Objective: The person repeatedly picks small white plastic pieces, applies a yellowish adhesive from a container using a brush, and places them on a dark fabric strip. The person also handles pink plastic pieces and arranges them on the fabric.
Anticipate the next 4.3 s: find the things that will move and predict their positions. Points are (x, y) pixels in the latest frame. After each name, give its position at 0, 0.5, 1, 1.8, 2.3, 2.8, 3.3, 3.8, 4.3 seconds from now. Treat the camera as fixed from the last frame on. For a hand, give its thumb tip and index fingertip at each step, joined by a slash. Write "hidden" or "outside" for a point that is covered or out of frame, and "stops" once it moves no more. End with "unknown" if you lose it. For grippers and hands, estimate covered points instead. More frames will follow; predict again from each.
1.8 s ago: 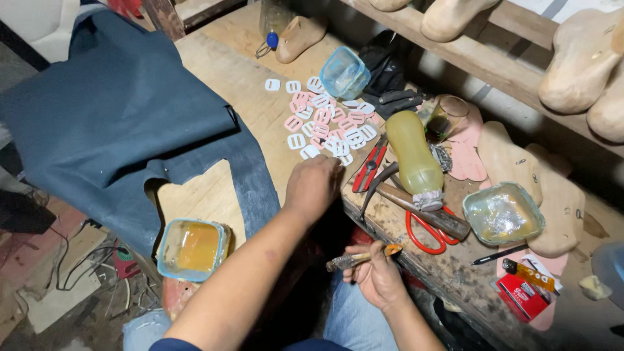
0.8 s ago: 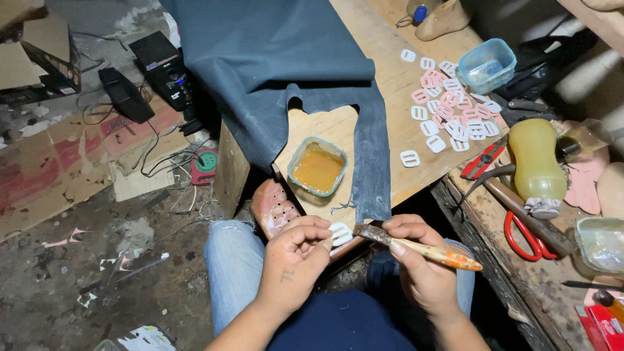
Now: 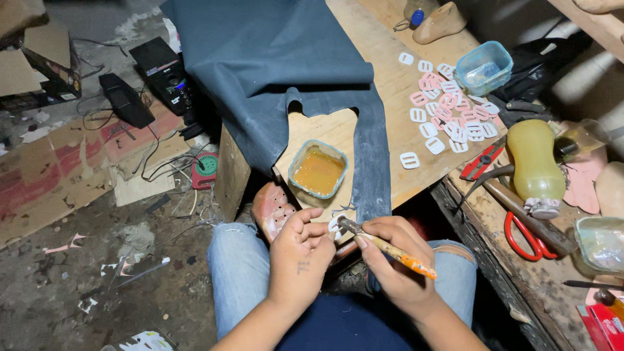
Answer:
orange-handled glue brush: (386, 248) (389, 268) (412, 268) (434, 245) (432, 253) (461, 244) (428, 264) (436, 258) (436, 252)
white plastic buckle with pink back: (337, 226) (345, 226) (348, 227) (416, 137) (412, 145) (408, 153) stops
white plastic buckle: (435, 145) (435, 145) (435, 145) (435, 145) (429, 163) (422, 181) (385, 259) (371, 239) (371, 239)
left hand: (330, 238)/(322, 212) (335, 238)/(327, 218) (339, 237)/(335, 219) (420, 124)/(425, 122) (451, 148)/(462, 141) (437, 179)/(437, 170) (390, 257)/(390, 247) (367, 246)/(367, 236) (370, 249)/(369, 241)
right hand: (363, 243)/(369, 229) (367, 264)/(369, 251) (385, 265)/(386, 255) (415, 240)/(414, 234) (415, 247)/(415, 242) (444, 239)/(439, 231) (404, 271)/(399, 245) (413, 255)/(407, 248) (416, 247)/(415, 237)

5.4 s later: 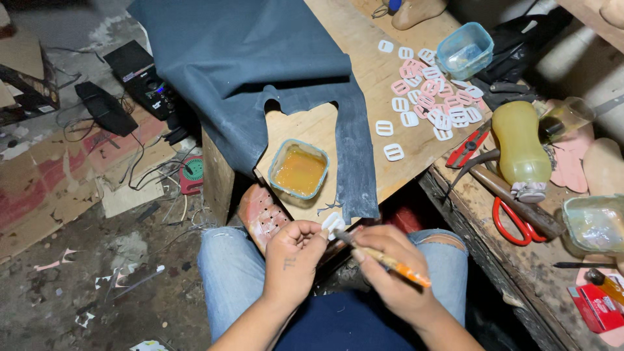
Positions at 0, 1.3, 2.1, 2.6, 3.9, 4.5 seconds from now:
orange-handled glue brush: (382, 258) (415, 145) (404, 111) (360, 243) (371, 263) (344, 272)
white plastic buckle: (333, 225) (394, 161) (397, 173) stops
white plastic buckle: (409, 118) (409, 118) (387, 119) (329, 249) (312, 244) (315, 239)
left hand: (323, 233)/(323, 231) (305, 236)/(307, 221) (308, 229)/(310, 219) (324, 255)/(330, 245) (303, 249)/(309, 240) (307, 250)/(314, 241)
right hand: (365, 256)/(365, 242) (403, 153)/(407, 150) (381, 117)/(395, 118) (338, 250)/(335, 236) (352, 266)/(351, 253) (327, 270)/(326, 258)

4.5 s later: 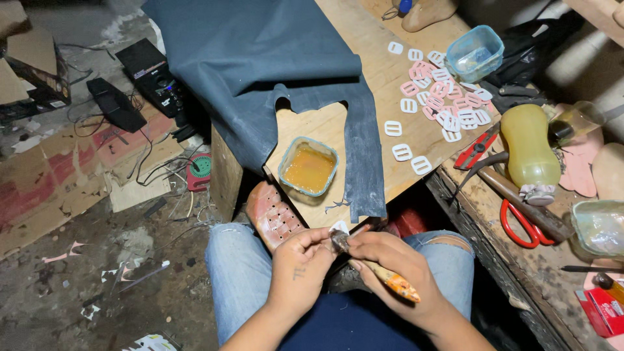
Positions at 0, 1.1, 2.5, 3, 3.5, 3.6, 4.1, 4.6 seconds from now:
orange-handled glue brush: (375, 267) (384, 235) (415, 165) (398, 238) (388, 247) (388, 251) (370, 275) (379, 272)
white plastic buckle: (338, 232) (344, 241) (414, 150) stops
white plastic buckle: hidden hidden (374, 185) (339, 233) (335, 234) stops
left hand: (329, 244)/(336, 235) (331, 243)/(336, 238) (334, 232)/(338, 221) (333, 239)/(343, 229) (329, 238)/(339, 229) (330, 239)/(339, 228) (323, 236)/(335, 229) (319, 237)/(330, 229)
right hand: (356, 265)/(356, 252) (365, 248)/(354, 249) (385, 181)/(382, 178) (381, 237)/(374, 225) (364, 245)/(365, 235) (362, 247)/(363, 235) (354, 274)/(348, 262) (359, 271)/(357, 260)

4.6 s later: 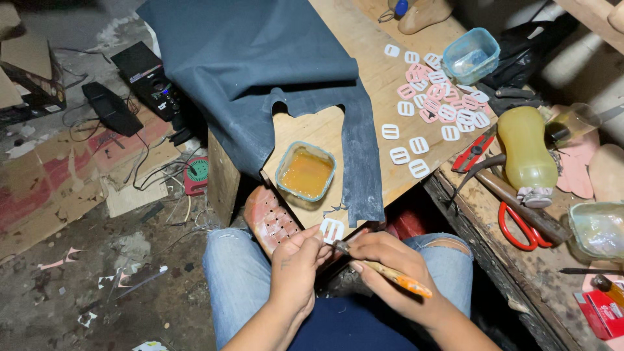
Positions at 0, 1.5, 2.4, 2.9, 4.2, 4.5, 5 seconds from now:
orange-handled glue brush: (382, 270) (443, 117) (352, 175) (327, 166) (362, 237) (363, 235) (430, 174)
white plastic buckle: (331, 230) (437, 151) stops
white plastic buckle: (449, 133) hidden (316, 230) (311, 226) (320, 221) (317, 220) (334, 229)
left hand: (318, 234)/(330, 226) (317, 239)/(325, 233) (308, 233)/(314, 223) (297, 234)/(300, 225) (312, 228)/(314, 220) (304, 226)/(308, 219) (328, 231)/(327, 226)
right hand: (361, 269)/(359, 258) (428, 129)/(452, 131) (346, 186)/(347, 176) (319, 179)/(321, 166) (353, 247)/(350, 234) (356, 247)/(353, 233) (419, 181)/(416, 169)

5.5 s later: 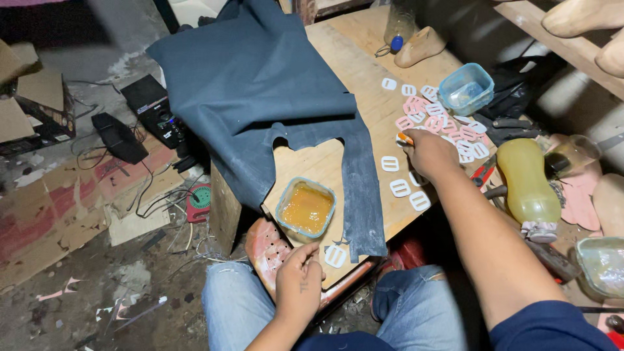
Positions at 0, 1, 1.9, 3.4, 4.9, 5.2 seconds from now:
orange-handled glue brush: (406, 139) (412, 123) (385, 276) (379, 297) (405, 132) (435, 125)
white plastic buckle: (402, 144) (399, 141) (326, 273) (318, 281) (306, 261) (306, 261)
left hand: (319, 252)/(321, 241) (299, 254)/(298, 239) (325, 282)/(331, 263) (304, 283)/(317, 275) (275, 250)/(272, 238) (281, 263)/(278, 250)
right hand: (399, 141)/(398, 124) (391, 141)/(407, 132) (369, 283)/(365, 269) (359, 296)/(362, 284) (407, 141)/(408, 126) (405, 137)/(410, 128)

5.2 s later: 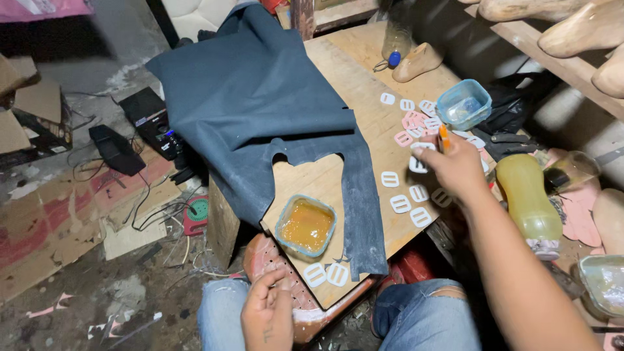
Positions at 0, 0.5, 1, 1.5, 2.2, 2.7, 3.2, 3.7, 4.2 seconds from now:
orange-handled glue brush: (445, 138) (403, 286) (340, 226) (334, 221) (346, 300) (357, 301) (350, 331) (377, 292) (402, 263)
white plastic buckle: (422, 149) (350, 293) (289, 294) (274, 286) (303, 284) (304, 289) (310, 288) (318, 300) (368, 266)
white plastic buckle: (418, 163) (328, 293) (278, 291) (264, 283) (297, 284) (294, 283) (299, 281) (309, 288) (314, 299)
left hand: (289, 276)/(286, 263) (324, 303)/(329, 285) (278, 296)/(277, 292) (266, 293)/(267, 278) (298, 295)/(300, 281) (295, 289)/(296, 280) (299, 292)/(298, 284) (308, 303)/(309, 292) (310, 306)/(312, 294)
right hand: (414, 149)/(419, 141) (373, 289)/(366, 284) (325, 226)/(323, 221) (320, 230)/(322, 218) (329, 311)/(326, 293) (339, 313)/(336, 295) (331, 333)/(331, 318) (360, 305)/(357, 292) (382, 269)/(384, 260)

